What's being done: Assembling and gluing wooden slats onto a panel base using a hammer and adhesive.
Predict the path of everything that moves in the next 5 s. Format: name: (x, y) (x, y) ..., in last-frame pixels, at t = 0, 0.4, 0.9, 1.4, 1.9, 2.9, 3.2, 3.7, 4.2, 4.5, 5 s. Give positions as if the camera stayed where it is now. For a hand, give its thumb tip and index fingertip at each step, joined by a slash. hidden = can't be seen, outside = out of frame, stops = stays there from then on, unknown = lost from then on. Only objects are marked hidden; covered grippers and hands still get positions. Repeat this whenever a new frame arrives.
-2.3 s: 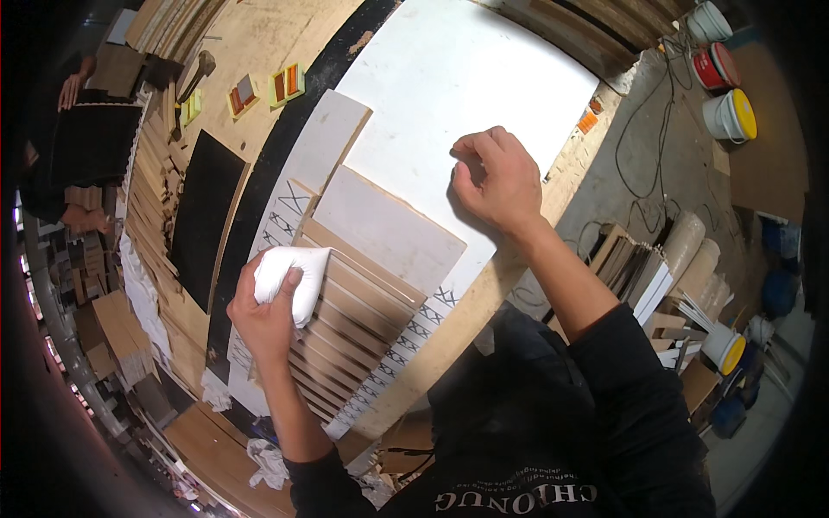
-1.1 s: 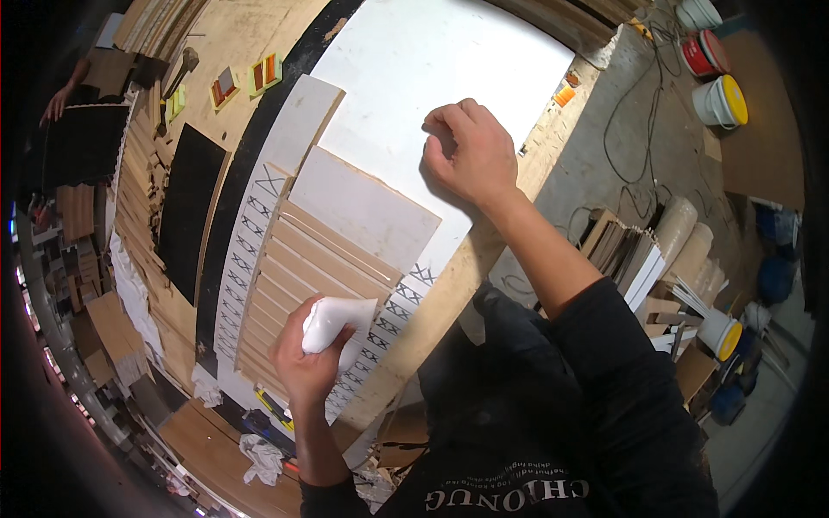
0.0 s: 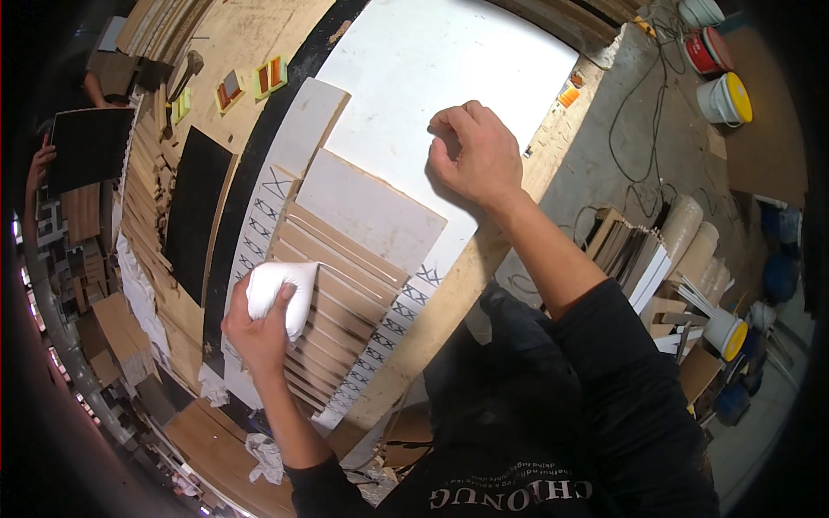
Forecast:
white plastic glue bag: (284, 291) (253, 265) (284, 315) (336, 342) (316, 335) (248, 278) (290, 344) (328, 357) (297, 343) (274, 325) (246, 293)
left hand: (287, 286)/(260, 272) (253, 256)/(234, 250) (284, 312)/(254, 299) (343, 345)/(318, 321) (322, 331)/(299, 317) (249, 269)/(234, 267) (289, 345)/(263, 333) (333, 359)/(309, 345) (298, 341)/(280, 334) (273, 320)/(258, 318) (243, 286)/(231, 287)

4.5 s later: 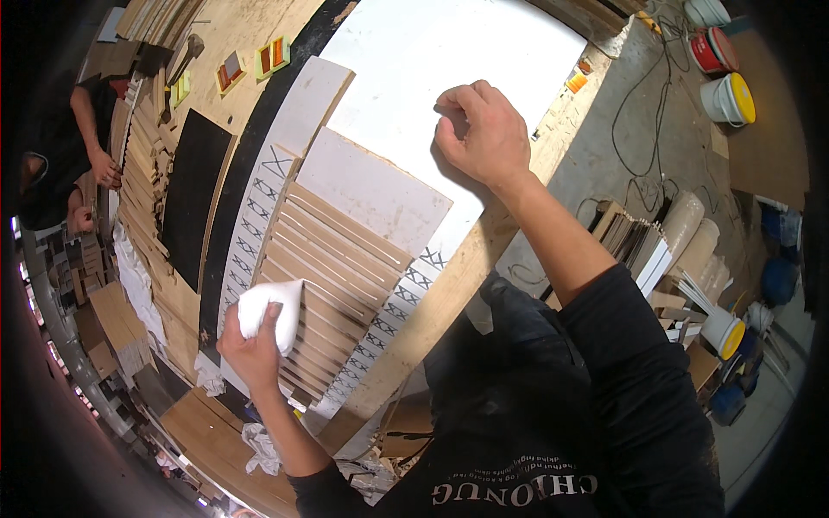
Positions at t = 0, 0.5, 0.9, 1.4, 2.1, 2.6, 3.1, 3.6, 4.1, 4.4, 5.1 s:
white plastic glue bag: (272, 310) (244, 277) (298, 353) (322, 357) (277, 333) (244, 300) (288, 359) (315, 372) (283, 355) (262, 336) (247, 342)
left hand: (271, 304)/(255, 302) (241, 269)/(229, 270) (299, 353)/(272, 344) (323, 357)/(302, 348) (276, 329)/(261, 326) (242, 291)/(230, 294) (289, 356)/(270, 352) (318, 372)/(298, 363) (282, 351)/(266, 347) (257, 329)/(246, 330) (243, 338)/(228, 339)

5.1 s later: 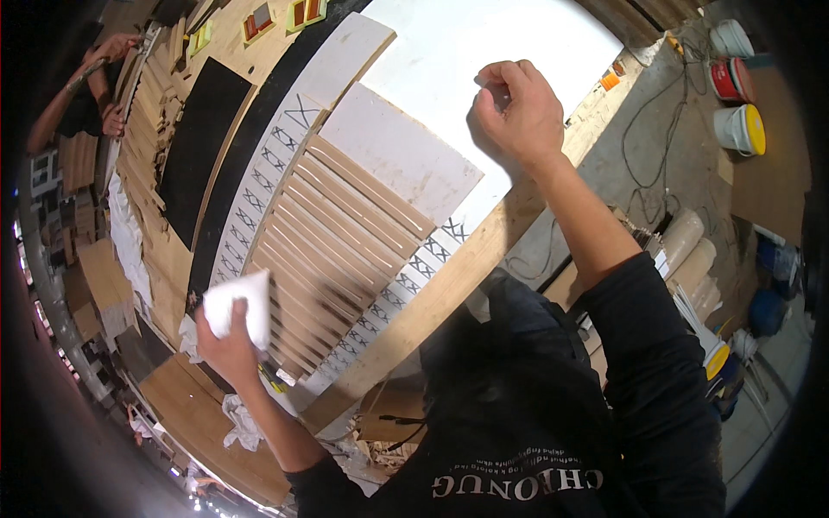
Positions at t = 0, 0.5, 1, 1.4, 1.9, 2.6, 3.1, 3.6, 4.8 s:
white plastic glue bag: (240, 304) (313, 358) (285, 342) (251, 308) (226, 299) (300, 368) (261, 338) (228, 299) (283, 367)
left hand: (237, 299)/(220, 300) (312, 357)/(298, 350) (286, 339)/(269, 334) (247, 299)/(234, 300) (225, 291)/(211, 290) (300, 365)/(285, 361) (258, 334)/(245, 332) (224, 289)/(214, 292) (283, 365)/(265, 364)
right hand: (488, 95)/(490, 84) (493, 92)/(490, 81) (493, 94)/(491, 80) (494, 90)/(496, 76) (491, 94)/(490, 82) (492, 89)/(492, 76) (494, 88)/(494, 75) (494, 87)/(495, 75) (503, 80)/(503, 64)

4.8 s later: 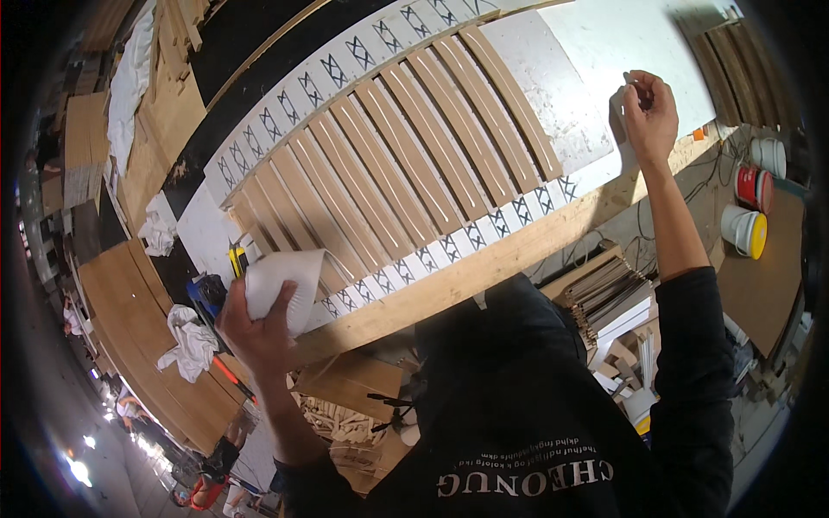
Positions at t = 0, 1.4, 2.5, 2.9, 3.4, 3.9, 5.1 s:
white plastic glue bag: (285, 285) (295, 314) (240, 299) (286, 327) (239, 272) (213, 223) (237, 294)
left hand: (287, 282)/(260, 274) (300, 315)/(271, 301) (237, 298)/(210, 289) (289, 328)/(263, 315) (237, 268)/(218, 268) (213, 215)/(195, 211) (235, 289)/(216, 286)

